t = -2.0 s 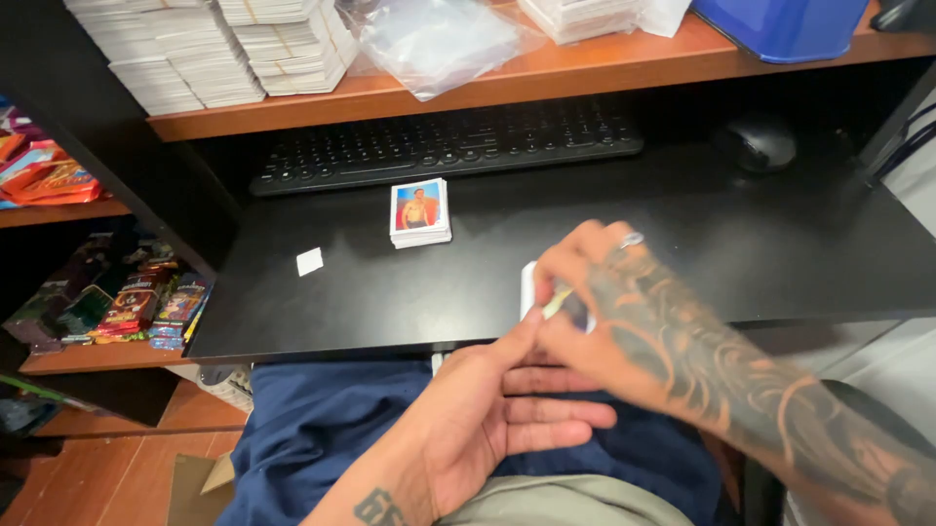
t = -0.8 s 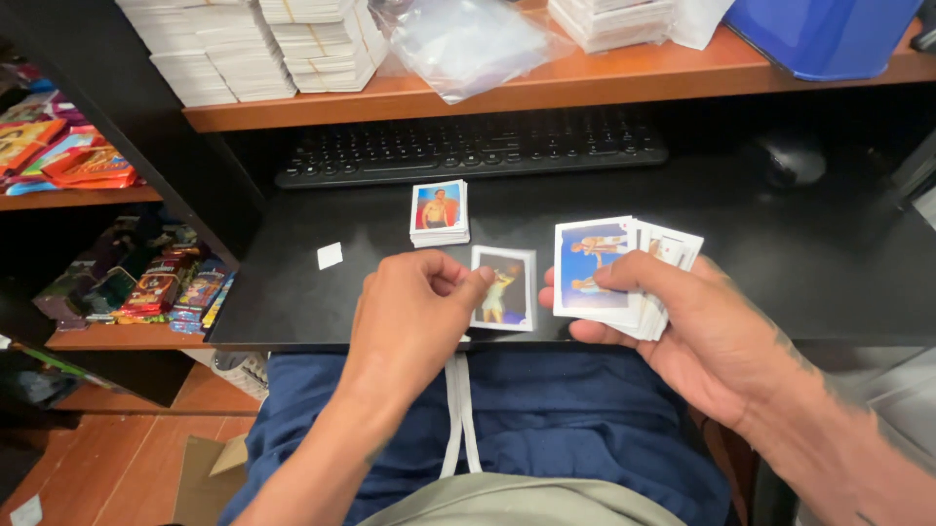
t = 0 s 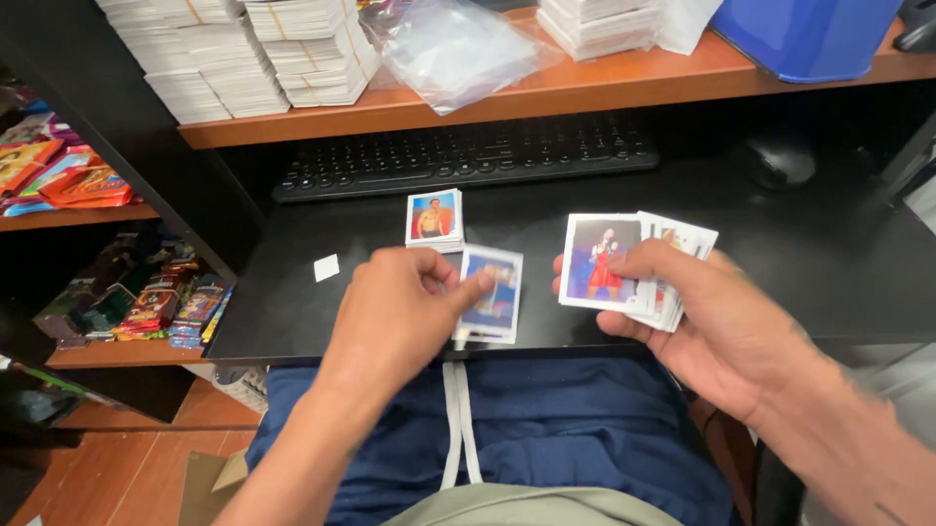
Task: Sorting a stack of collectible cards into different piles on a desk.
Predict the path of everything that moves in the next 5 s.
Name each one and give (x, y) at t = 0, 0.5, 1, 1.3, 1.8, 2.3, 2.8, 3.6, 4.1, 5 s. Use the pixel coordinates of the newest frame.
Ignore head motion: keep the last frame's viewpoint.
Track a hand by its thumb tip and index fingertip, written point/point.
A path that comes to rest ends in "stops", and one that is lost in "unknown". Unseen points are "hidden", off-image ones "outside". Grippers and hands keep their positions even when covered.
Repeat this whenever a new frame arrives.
fanned stack of collectible cards: (638, 269) (639, 282) (630, 278) (630, 283) (628, 283) (636, 275) (634, 274) (634, 274) (639, 271) (619, 282)
card with figure in red: (601, 262) (570, 278) (496, 308) hidden hidden hidden hidden hidden hidden hidden
card with dark group photo: hidden hidden (589, 275) (529, 286) hidden hidden hidden hidden hidden hidden
card with performers in white: hidden hidden hidden (600, 286) (565, 291) (490, 313) hidden hidden hidden hidden
card with performers in pink: hidden hidden hidden hidden hidden (603, 273) (495, 304) hidden hidden hidden
card with sepia portrait: hidden hidden hidden hidden hidden hidden (599, 272) (491, 311) hidden hidden
card with orange-brown photo: hidden hidden hidden hidden hidden hidden hidden (589, 273) (492, 310) hidden
card with pale green-accented photo: hidden hidden hidden hidden hidden hidden hidden hidden (605, 268) (498, 314)
left hand: (495, 274)/(457, 310) (565, 262)/(531, 304) (498, 263)/(465, 300) (522, 264)/(497, 312) (555, 254)/(538, 302) (477, 296)/(440, 322) (492, 279)/(460, 318) (479, 294)/(448, 317) (484, 298)/(449, 315) (524, 251)/(507, 289)
right hand: (608, 261)/(588, 248) (571, 288)/(586, 263) (593, 277)/(606, 251) (584, 276)/(586, 273) (570, 290)/(577, 264) (598, 270)/(585, 258) (599, 271)/(584, 248) (596, 280)/(606, 247) (599, 271)/(582, 247) (568, 280)/(573, 264)

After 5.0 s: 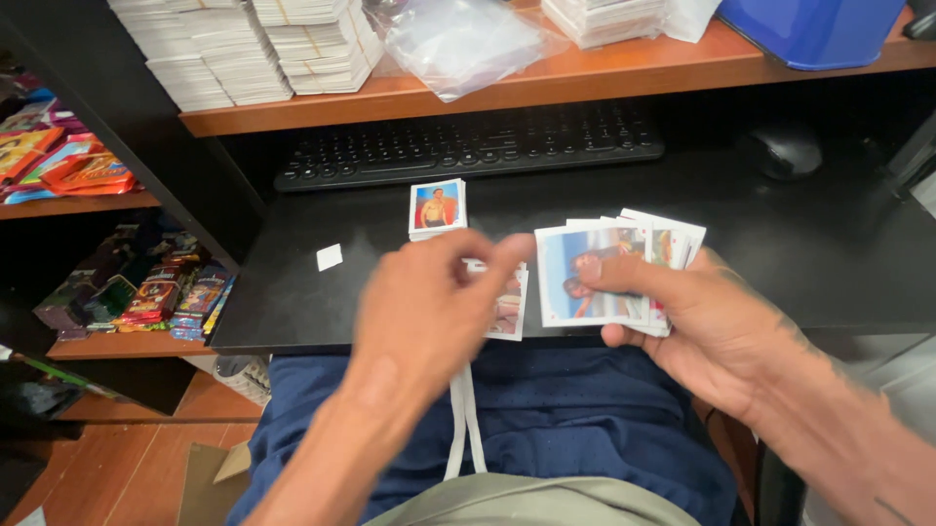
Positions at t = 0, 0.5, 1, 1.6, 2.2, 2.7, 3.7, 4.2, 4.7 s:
fanned stack of collectible cards: (623, 272) (630, 269) (638, 268) (601, 310) (600, 317) (595, 331) (575, 355) (566, 360) (560, 368)
card with sky-blue photo: (582, 275) (493, 304) hidden hidden hidden hidden hidden hidden hidden
small bunch of picture cards: hidden hidden (492, 299) (480, 319) (530, 305) (519, 299) (446, 210) stops
left hand: (528, 240)/(510, 279) (493, 277)/(457, 300) (482, 286)/(434, 305) (500, 318)/(520, 261) (552, 360)/(540, 297) (543, 359)/(521, 315) (454, 243)/(480, 191) (442, 251)/(470, 204) (446, 242)/(464, 216)
right hand: (573, 269)/(576, 254) (584, 272)/(586, 253) (576, 268)/(576, 255) (536, 293)/(527, 327) (530, 292)/(527, 302) (534, 296)/(525, 321) (515, 341)/(508, 358) (507, 354)/(502, 363) (500, 369)/(502, 370)

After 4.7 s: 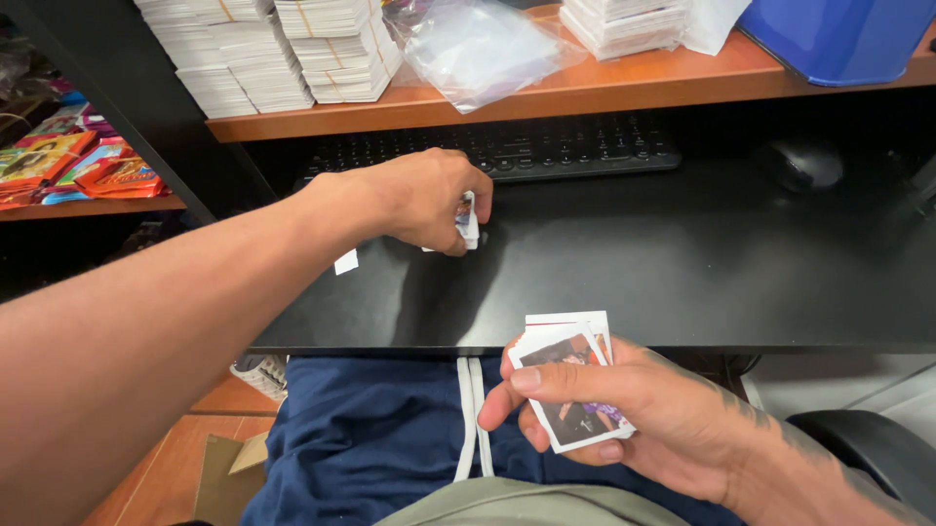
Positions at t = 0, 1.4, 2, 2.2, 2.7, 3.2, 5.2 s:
small bunch of picture cards: (462, 218) (464, 217) (461, 217) (460, 219) (466, 215) (458, 216) (445, 206)
left hand: (459, 249)/(478, 223) (460, 246)/(480, 220) (445, 238)/(481, 218) (450, 249)/(481, 218) (466, 246)/(479, 218) (452, 253)/(485, 210) (158, 67)/(155, 86)
right hand: (511, 381)/(513, 381) (505, 395)/(499, 405) (506, 393)/(498, 402) (507, 392)/(499, 401) (509, 391)/(501, 401) (506, 393)/(498, 405) (508, 395)/(498, 409)

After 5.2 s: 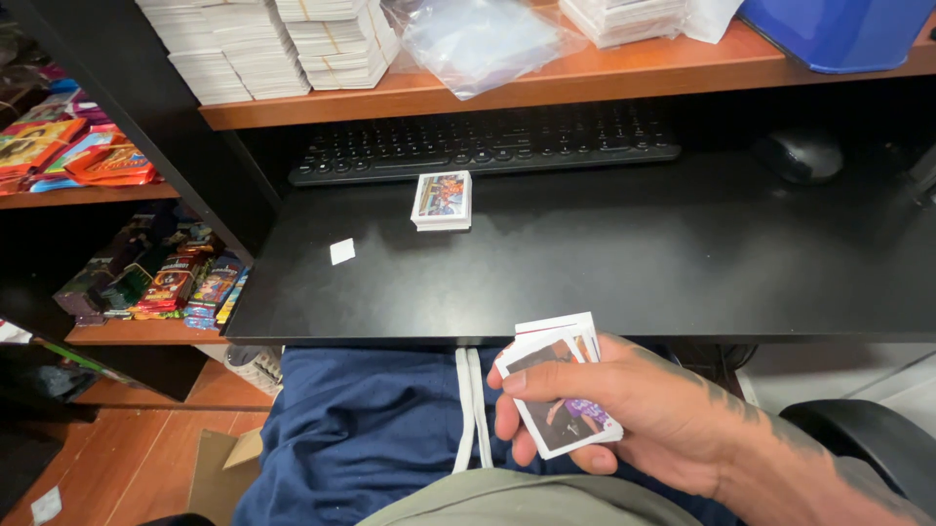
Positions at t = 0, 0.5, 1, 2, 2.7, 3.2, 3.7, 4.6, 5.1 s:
fanned stack of collectible cards: (559, 386) (560, 382) (559, 386) (630, 268) (681, 246) (671, 253) (649, 278) (694, 246) (672, 253)
dark card with person in purple: hidden hidden hidden (598, 255) (550, 265) (538, 278) (534, 270) stops
card with green foliage photo: hidden hidden hidden hidden (657, 242) (645, 251) (596, 283) (528, 289) (525, 284)
card with red-haired person in black: hidden hidden hidden hidden hidden hidden hidden (673, 241) (650, 246)
right hand: (505, 384)/(495, 399) (506, 380)/(499, 390) (503, 384)/(495, 392) (609, 264)/(592, 241) (649, 236)/(627, 220) (637, 244)/(616, 231) (587, 281)/(592, 247) (665, 218)/(662, 209) (654, 232)/(637, 223)

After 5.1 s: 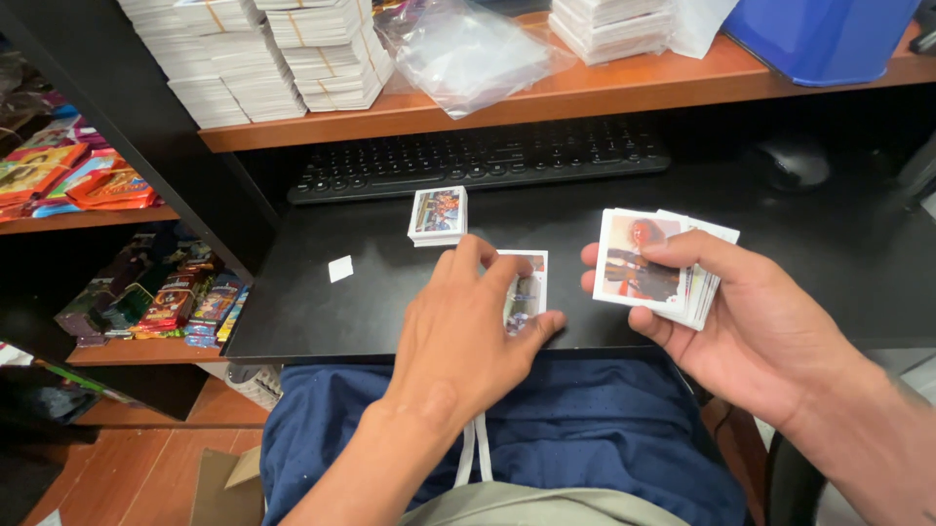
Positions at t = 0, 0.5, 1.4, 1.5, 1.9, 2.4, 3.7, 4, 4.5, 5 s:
fanned stack of collectible cards: (663, 267) (667, 259) (677, 247) (687, 246) (657, 257) (657, 261) (637, 300) (620, 305) (640, 289) (671, 267)
card with red-haired person in black: (641, 260) (652, 248) (662, 236) (672, 235) (636, 247) (634, 251) (605, 304) (589, 308) (585, 284) (509, 290)
left hand: (555, 317)/(528, 276) (551, 306)/(519, 270) (539, 333)/(527, 286) (539, 334)/(526, 290) (542, 330)/(526, 295) (543, 326)/(528, 291) (511, 329)/(508, 288) (511, 326)/(511, 307) (545, 260)/(533, 297) (498, 269)/(465, 295)
right hand: (644, 247)/(628, 238) (664, 233)/(635, 223) (683, 221)/(638, 207) (693, 219)/(663, 209) (648, 251)/(616, 225) (643, 258)/(637, 230) (611, 315)/(598, 287) (590, 319)/(577, 296) (583, 297)/(584, 262) (629, 256)/(619, 237)

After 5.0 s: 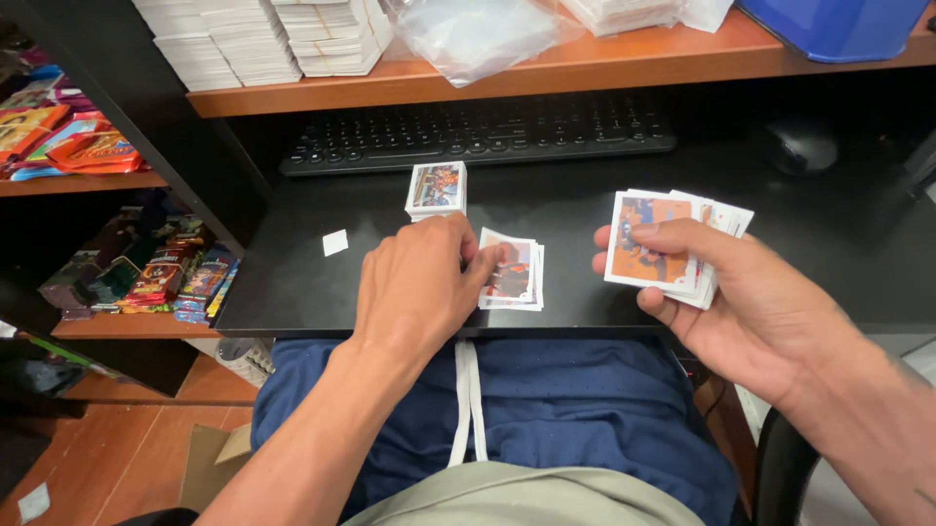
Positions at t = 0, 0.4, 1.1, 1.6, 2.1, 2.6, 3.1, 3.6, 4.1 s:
fanned stack of collectible cards: (674, 247) (672, 250) (662, 252) (661, 266) (687, 234) (653, 256) (678, 242) (658, 263) (696, 239)
orange and blue card: (654, 240) (648, 244) (632, 245) (593, 263) (499, 261) hidden hidden hidden hidden
red, yellow and blue card: hidden hidden hidden hidden (661, 224) (614, 249) (513, 274) stops
purple and tan card: hidden hidden hidden hidden hidden hidden (647, 235) (594, 257) (653, 222)
left hand: (497, 246)/(462, 272) (493, 248)/(457, 273) (507, 211)/(489, 253) (573, 233)/(553, 279) (486, 239)/(467, 272) (580, 214)/(551, 260) (510, 261)/(469, 275) (607, 222)/(548, 271) (518, 409)/(533, 416)
right hand: (633, 234)/(623, 216) (633, 236)/(622, 219) (619, 257)/(611, 229) (582, 274)/(590, 240) (660, 228)/(645, 205) (606, 267)/(613, 227) (647, 242)/(620, 222) (597, 274)/(598, 235) (651, 237)/(652, 213)

